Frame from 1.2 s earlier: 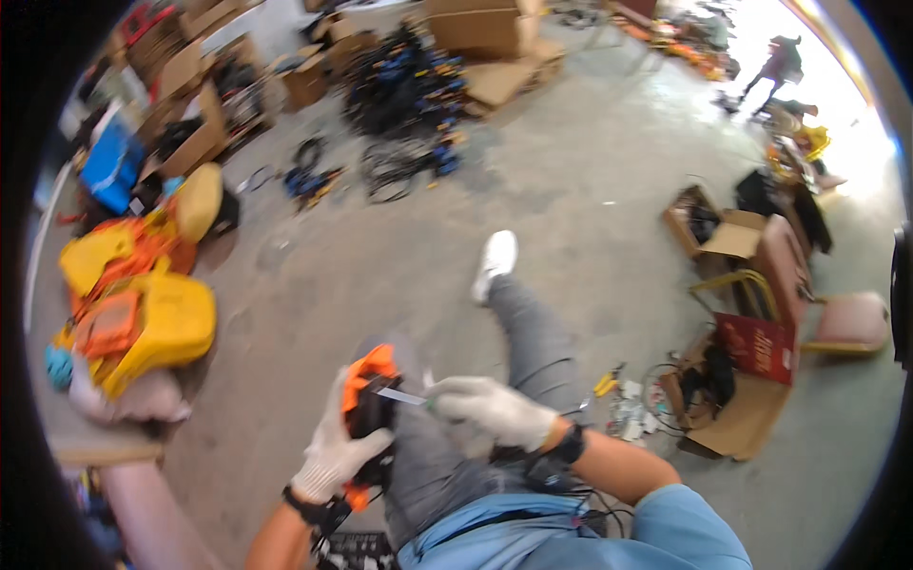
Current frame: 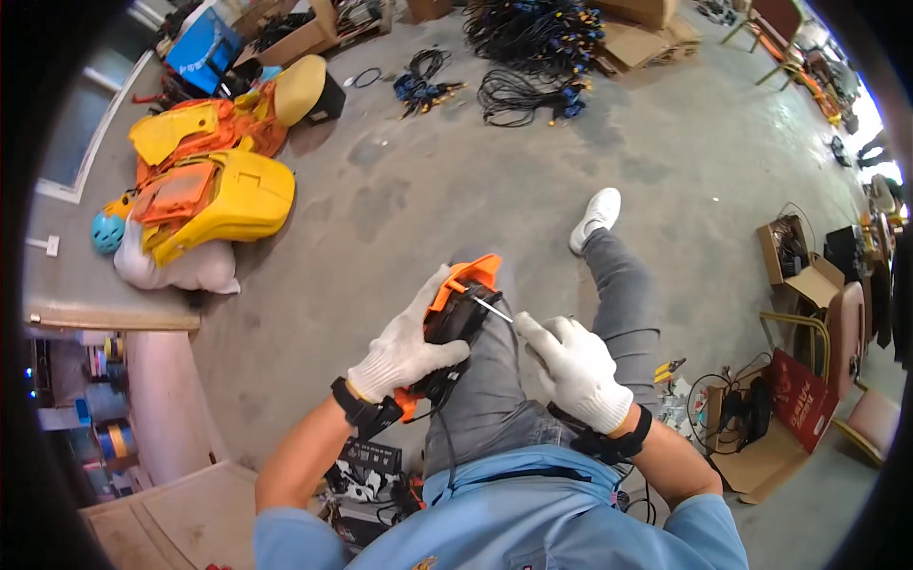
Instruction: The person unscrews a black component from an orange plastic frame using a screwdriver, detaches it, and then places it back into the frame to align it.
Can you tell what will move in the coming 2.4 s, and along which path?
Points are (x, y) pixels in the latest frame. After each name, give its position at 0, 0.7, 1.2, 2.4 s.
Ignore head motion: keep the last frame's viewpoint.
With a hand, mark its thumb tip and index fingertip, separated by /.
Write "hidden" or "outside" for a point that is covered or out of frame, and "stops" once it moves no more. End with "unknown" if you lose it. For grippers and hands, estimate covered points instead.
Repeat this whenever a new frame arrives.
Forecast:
right hand: (535, 350)/(520, 317) (539, 343)/(536, 319) (530, 348)/(531, 318) (536, 337)/(527, 341)

